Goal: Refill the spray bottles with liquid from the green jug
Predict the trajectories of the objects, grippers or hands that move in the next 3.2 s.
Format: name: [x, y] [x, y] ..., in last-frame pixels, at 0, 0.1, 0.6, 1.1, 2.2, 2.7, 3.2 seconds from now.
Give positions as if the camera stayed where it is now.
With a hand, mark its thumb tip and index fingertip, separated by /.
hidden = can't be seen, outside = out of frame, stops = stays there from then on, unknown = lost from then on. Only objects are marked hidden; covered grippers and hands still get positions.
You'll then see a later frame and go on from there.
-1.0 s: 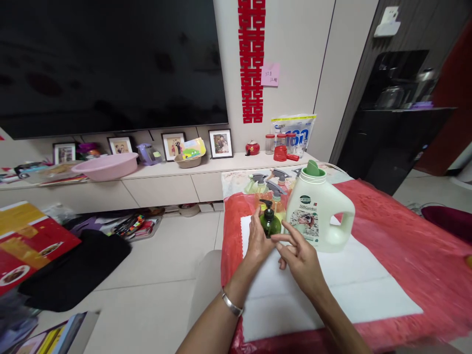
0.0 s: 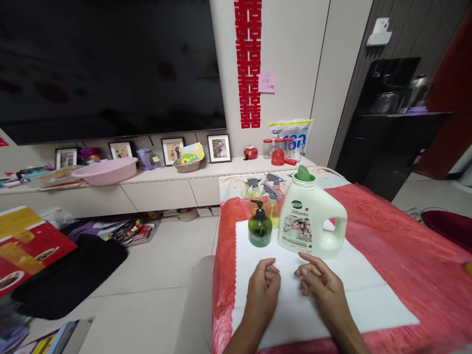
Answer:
left hand: [279, 273]/[275, 261] [277, 273]/[277, 264] [278, 272]/[283, 273] [279, 272]/[284, 276] [269, 249]/[273, 279] [270, 251]/[274, 279] [272, 252]/[275, 281]
right hand: [303, 266]/[299, 256] [300, 266]/[296, 264] [287, 274]/[295, 291] [286, 274]/[295, 292] [324, 263]/[324, 292] [320, 260]/[323, 285] [320, 261]/[323, 285]

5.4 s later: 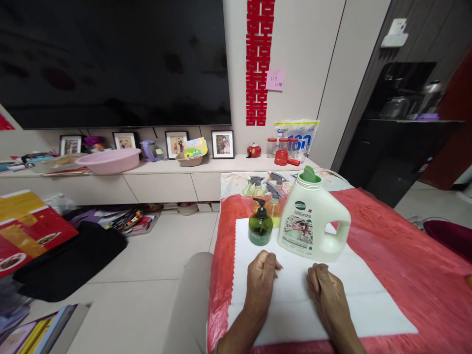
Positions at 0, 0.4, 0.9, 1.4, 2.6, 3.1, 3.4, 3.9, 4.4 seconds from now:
dark green round bottle: [260, 228] [260, 228] [262, 228] [283, 263] [290, 270] stops
black pump head with white tube: [261, 207] [261, 207] [260, 210] [282, 241] [292, 252] [290, 234] [245, 205] [242, 233] [245, 222]
left hand: [273, 251]/[280, 269] [266, 234]/[245, 209] [272, 239]/[255, 213] [291, 284]/[271, 244] [298, 267]/[301, 248] [299, 246]/[294, 230] [250, 207]/[244, 198] [249, 227]/[240, 230] [248, 243]/[241, 231]
right hand: [317, 265]/[318, 291] [323, 266]/[307, 276] [321, 268]/[308, 278] [285, 292]/[294, 246] [283, 287]/[296, 244] [283, 288]/[296, 245] [283, 287]/[298, 244] stops

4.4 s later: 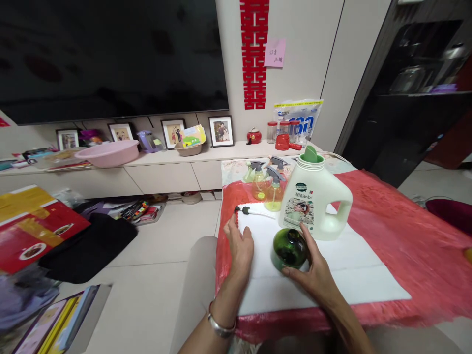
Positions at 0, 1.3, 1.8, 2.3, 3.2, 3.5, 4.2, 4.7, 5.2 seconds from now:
dark green round bottle: [289, 250] [282, 238] [283, 238] [281, 236] [284, 236] stops
pale green detergent jug: [313, 197] [311, 200] [324, 207] [393, 226] [380, 231] [373, 231] [357, 225] [354, 223] [355, 217]
left hand: [250, 225]/[242, 215] [287, 253]/[270, 220] [288, 254]/[272, 220] [291, 253]/[270, 219] [294, 256]/[273, 219] stops
right hand: [284, 264]/[301, 224] [329, 204]/[334, 203] [356, 206]/[354, 201] [452, 209]/[440, 195] [436, 221]/[402, 197] [423, 219]/[396, 193] [406, 214]/[381, 195] [403, 212]/[380, 192] [395, 199]/[385, 185]

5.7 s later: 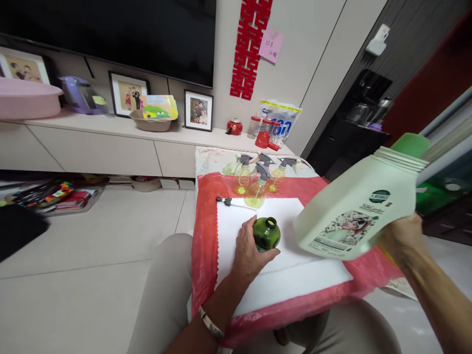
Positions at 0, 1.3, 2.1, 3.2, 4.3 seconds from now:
pale green detergent jug: [360, 208] [349, 236] [340, 226] [341, 222] [341, 221]
right hand: [371, 209]/[377, 206] [370, 223]/[353, 210] [364, 218]/[343, 200] [361, 215]/[342, 199] [357, 212]/[345, 199]

